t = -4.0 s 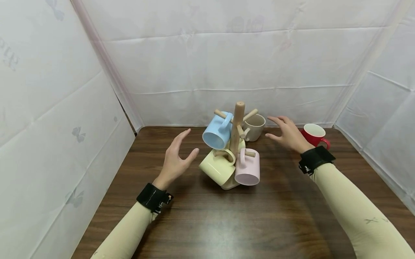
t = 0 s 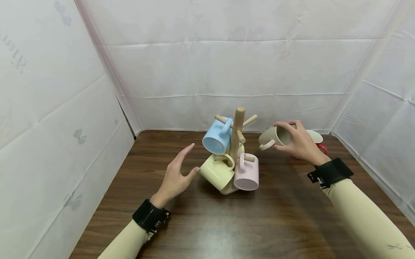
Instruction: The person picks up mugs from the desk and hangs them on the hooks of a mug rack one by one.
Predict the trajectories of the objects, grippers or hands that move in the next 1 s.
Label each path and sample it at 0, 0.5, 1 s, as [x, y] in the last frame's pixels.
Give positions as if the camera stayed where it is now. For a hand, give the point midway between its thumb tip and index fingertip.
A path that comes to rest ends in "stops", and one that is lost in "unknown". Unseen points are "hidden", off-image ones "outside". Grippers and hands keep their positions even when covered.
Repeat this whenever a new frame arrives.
beige mug: [275, 137] [281, 141] [283, 146]
left hand: [191, 158] [195, 159] [201, 161]
right hand: [270, 136] [279, 141] [286, 146]

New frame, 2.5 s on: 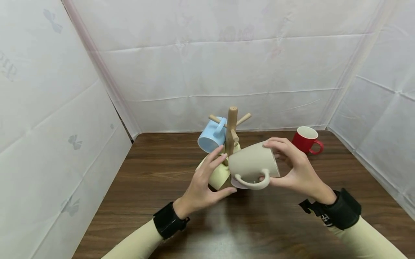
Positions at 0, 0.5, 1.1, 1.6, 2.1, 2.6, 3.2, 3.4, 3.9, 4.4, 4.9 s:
beige mug: [253, 165] [250, 166] [247, 165] [243, 160] [242, 156] [239, 155] stops
left hand: [226, 174] [230, 172] [229, 171] [224, 166] [221, 161] [218, 159] [217, 158] [218, 157] [217, 157] [215, 156] [213, 156]
right hand: [260, 163] [256, 163] [253, 160] [253, 156] [251, 148] [248, 145] [245, 142] stops

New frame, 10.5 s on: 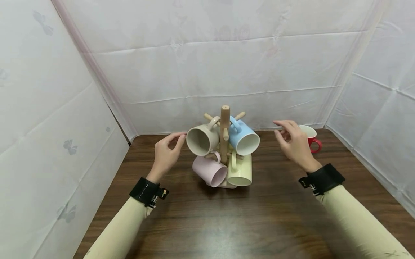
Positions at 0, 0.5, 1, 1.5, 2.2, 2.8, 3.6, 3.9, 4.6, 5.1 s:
red mug: [309, 138] [309, 138] [309, 138] [299, 139] [299, 139] [300, 140] [297, 141] [294, 142] [293, 144] [292, 148]
left hand: [179, 136] [173, 144] [172, 150] [171, 153] [171, 155] [173, 156] [178, 157] [178, 156] [180, 154] [186, 157]
right hand: [271, 128] [286, 128] [291, 132] [292, 133] [291, 134] [293, 136] [290, 137] [289, 136] [292, 139] [296, 143]

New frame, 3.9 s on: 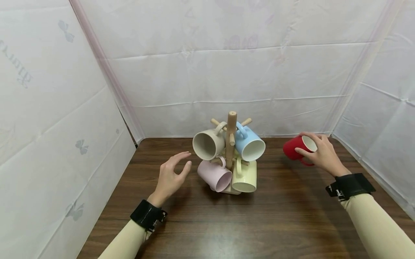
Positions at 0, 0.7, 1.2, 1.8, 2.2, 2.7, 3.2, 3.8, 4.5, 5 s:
red mug: [300, 148] [298, 151] [298, 154] [287, 159] [278, 163] [262, 168] [245, 171] [238, 175] [238, 175] [238, 172]
left hand: [185, 159] [186, 157] [193, 160] [197, 164] [206, 167] [217, 171] [224, 180] [225, 183] [224, 181] [222, 177]
right hand: [295, 143] [298, 146] [301, 150] [294, 156] [285, 162] [271, 167] [255, 170] [247, 172] [245, 169] [246, 166]

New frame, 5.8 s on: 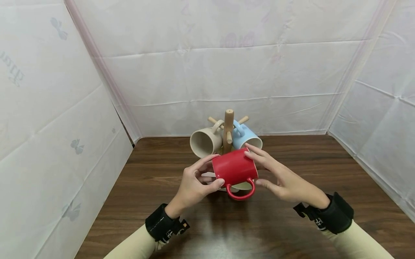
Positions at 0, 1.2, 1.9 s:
red mug: [235, 168] [235, 163] [236, 158]
left hand: [215, 169] [216, 167] [215, 158]
right hand: [246, 171] [246, 162] [247, 157]

